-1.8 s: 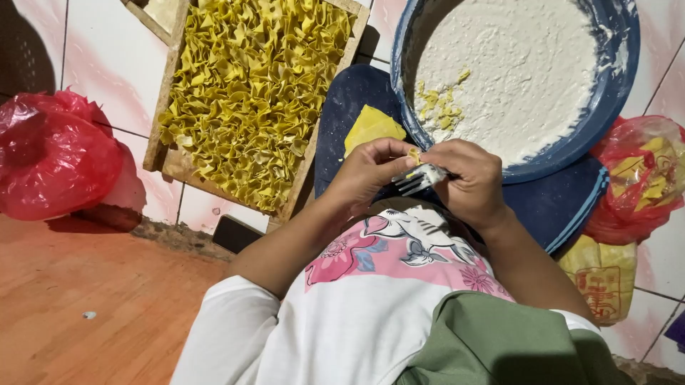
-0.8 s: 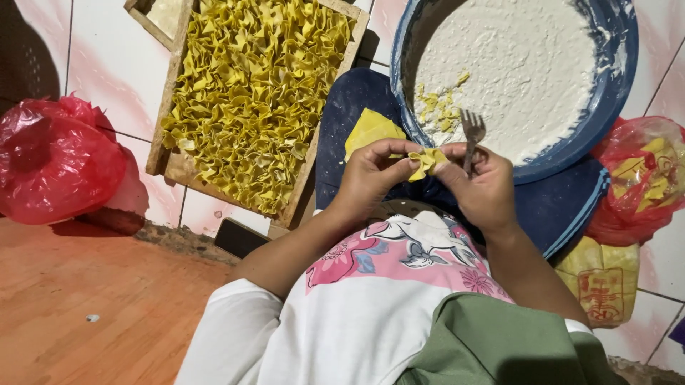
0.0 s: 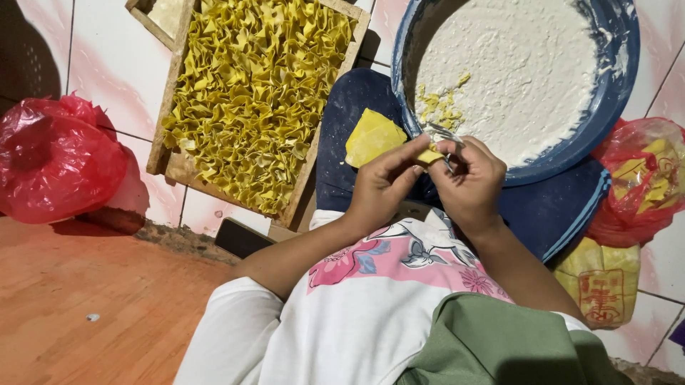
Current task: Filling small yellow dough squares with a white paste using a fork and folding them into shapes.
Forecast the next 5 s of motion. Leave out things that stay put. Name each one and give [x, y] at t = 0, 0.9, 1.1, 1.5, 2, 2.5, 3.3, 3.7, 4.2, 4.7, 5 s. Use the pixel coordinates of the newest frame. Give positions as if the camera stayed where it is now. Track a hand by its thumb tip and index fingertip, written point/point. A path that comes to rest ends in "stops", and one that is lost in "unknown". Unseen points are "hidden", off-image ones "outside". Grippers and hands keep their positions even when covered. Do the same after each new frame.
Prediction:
metal fork: [449, 144] [485, 121] [484, 126] [486, 126] [487, 126] [487, 124] [476, 126] [479, 134] [473, 151] [473, 153] [478, 159]
yellow dough square: [430, 156] [184, 166] [182, 165] [190, 158] [190, 152] [190, 152] hidden hidden hidden hidden hidden
left hand: [424, 169]/[429, 139] [190, 171]/[183, 169] [183, 172]/[177, 169] [193, 171]/[189, 165] [195, 174]/[197, 173] [221, 174]/[220, 153] [391, 172]/[391, 159] [376, 154]/[372, 155] [354, 152]/[364, 125] [359, 139]/[365, 123] [363, 136]/[367, 121]
right hand: [428, 153]/[435, 148] [466, 139]/[462, 132] [465, 141]/[462, 135] [466, 141]/[464, 136] [466, 140]/[464, 135] [468, 138]/[465, 133] [478, 148]/[478, 135] [490, 152]/[489, 138] [491, 157]/[484, 154] [487, 158]/[480, 156] [489, 161]/[488, 155]

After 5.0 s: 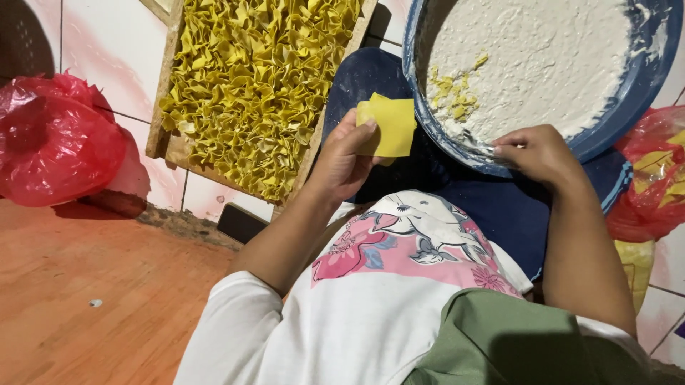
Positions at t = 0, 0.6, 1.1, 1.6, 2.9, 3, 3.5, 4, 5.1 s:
metal fork: [487, 150] [458, 132] [485, 130] [485, 138] [509, 128] [520, 125] [507, 130] [486, 126] [483, 107]
yellow dough square: [386, 127] [439, 116] [444, 119] [454, 145] [462, 146] [467, 148] [470, 136] [465, 136] [286, 115]
left hand: [371, 124]/[375, 109] [413, 103]/[427, 101] [420, 97]/[434, 91] [455, 112]/[463, 118] [453, 145]/[459, 132] [456, 147]/[460, 134] [465, 144]/[470, 125] [460, 147]/[466, 123] [284, 119]/[279, 115]
right hand: [499, 152]/[497, 145] [464, 148]/[465, 139] [466, 152]/[483, 133] [458, 142]/[470, 130] [491, 140]/[485, 140] [494, 138]/[489, 140] [465, 147]/[482, 132] [481, 137]/[475, 127] [477, 128]/[475, 111]

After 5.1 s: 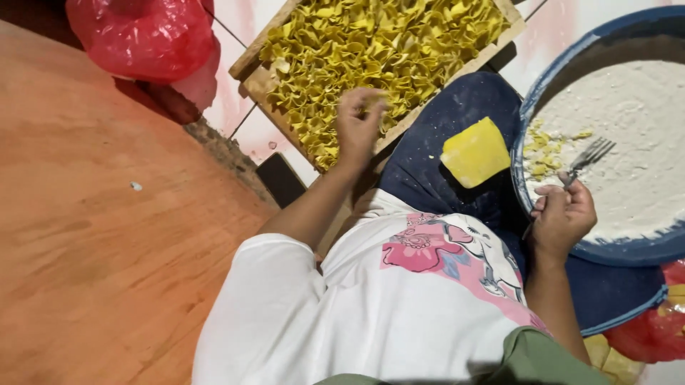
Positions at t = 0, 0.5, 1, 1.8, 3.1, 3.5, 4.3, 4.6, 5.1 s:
metal fork: [573, 174] [574, 179] [569, 176] [560, 183] [510, 159] [510, 156] [509, 156] [508, 156] [503, 157]
yellow dough square: [375, 101] [257, 76] [266, 78] hidden hidden hidden hidden hidden hidden
left hand: [383, 103]/[382, 98] [260, 79]/[257, 75] [269, 88]/[269, 79] [476, 186]/[480, 176] [480, 177]/[481, 178] [480, 180]/[484, 176] [478, 186]/[480, 179] [472, 180]/[473, 179] [476, 181]/[480, 178]
right hand: [557, 191]/[562, 175] [560, 195]/[564, 181] [554, 194]/[559, 176] [547, 195]/[552, 182] [481, 189]/[486, 182] [487, 185]/[485, 186] [487, 183]/[482, 183] [488, 182]/[483, 185] [479, 186]/[480, 186]

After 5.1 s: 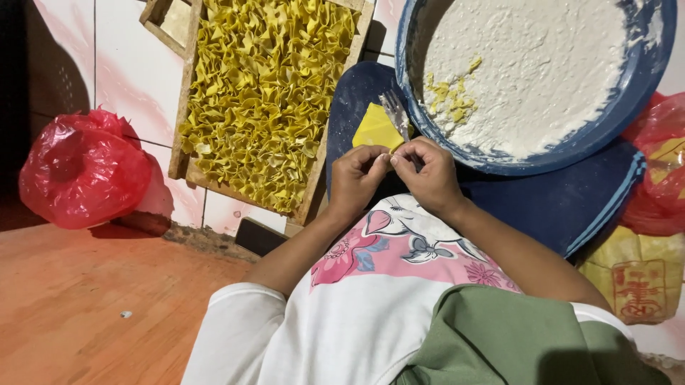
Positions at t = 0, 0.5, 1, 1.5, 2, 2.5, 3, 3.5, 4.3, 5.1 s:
metal fork: [400, 124] [401, 123] [401, 124] [404, 119] [416, 115] [416, 114] [488, 127] [519, 110] [495, 125] [497, 120]
yellow dough square: [379, 136] [379, 135] [381, 139] [380, 138] [351, 136] [343, 126] [384, 134] stops
left hand: [387, 157]/[389, 153] [388, 158]/[389, 155] [384, 158]/[387, 153] [376, 154]/[380, 151] [329, 130]/[330, 125] [323, 129]/[329, 116] [368, 124]/[371, 116] stops
right hand: [395, 160]/[396, 159] [395, 159]/[396, 159] [394, 161]/[397, 160] [400, 156]/[405, 157] [408, 152]/[415, 154] [407, 151]/[412, 151] [478, 127]/[487, 108] [516, 106]/[503, 100] [484, 125]/[479, 120] [488, 125]/[482, 120]

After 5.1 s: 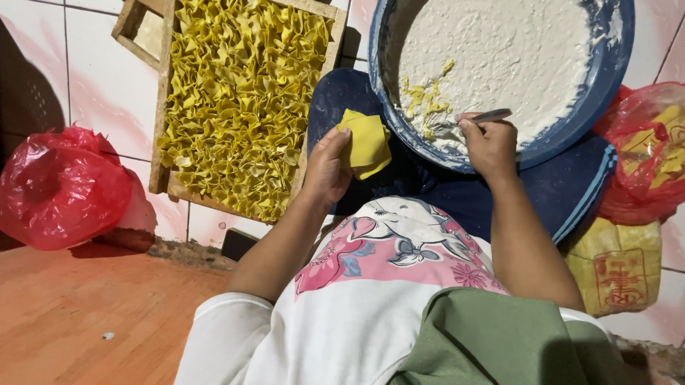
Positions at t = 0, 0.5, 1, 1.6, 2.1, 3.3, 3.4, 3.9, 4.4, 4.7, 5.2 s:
metal fork: [471, 120] [472, 117] [482, 114] [478, 114] [484, 115] [481, 112] [482, 111] [479, 119] [458, 134] [469, 131] [444, 143]
yellow dough square: [363, 142] [364, 142] [364, 143] [364, 144] [364, 144] [363, 143] [362, 143] [362, 138] [395, 136] [384, 137] [390, 139]
left hand: [346, 131]/[352, 124] [346, 133]/[351, 125] [346, 134]/[351, 126] [346, 134]/[352, 127] [347, 134]/[351, 128] [345, 134]/[351, 126] [343, 135]/[349, 127] [340, 133]/[351, 127] [369, 125]/[382, 125] [358, 131]/[369, 129] [363, 127]/[379, 123]
right hand: [462, 126]/[457, 121] [462, 124]/[457, 118] [474, 114]/[467, 110] [471, 113]/[470, 111] [477, 112]/[478, 111] [476, 112]/[472, 110] [479, 111]/[475, 108] [477, 116]/[476, 116] [456, 134]/[454, 127] [468, 131]/[467, 124] [458, 153]/[452, 145]

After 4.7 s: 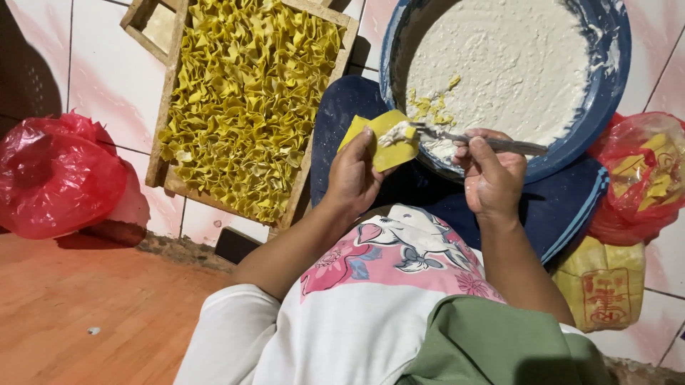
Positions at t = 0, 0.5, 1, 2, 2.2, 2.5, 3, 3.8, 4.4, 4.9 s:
metal fork: [476, 141] [451, 151] [470, 141] [445, 167] [451, 176] [469, 177] [449, 188] [465, 167] [455, 168] [480, 151]
yellow dough square: [391, 141] [397, 144] [370, 131] [403, 169] [399, 169] [408, 158] [409, 170] [421, 165] [428, 157] [379, 153]
left hand: [365, 133]/[375, 132] [372, 129]/[387, 127] [337, 123]/[351, 120] [401, 143]/[421, 147] [393, 142]/[415, 141] [395, 158]/[410, 151] [408, 169]/[412, 155] [412, 168]/[411, 152] [422, 170]/[432, 146] [391, 157]/[386, 147]
right hand: [475, 141]/[474, 134] [464, 162]/[458, 153] [490, 150]/[485, 140] [416, 161]/[423, 155] [414, 163]/[416, 159] [424, 157]/[429, 155] [415, 163]/[413, 164] [436, 155]/[429, 161] [430, 159]/[431, 156] [479, 135]/[463, 134]

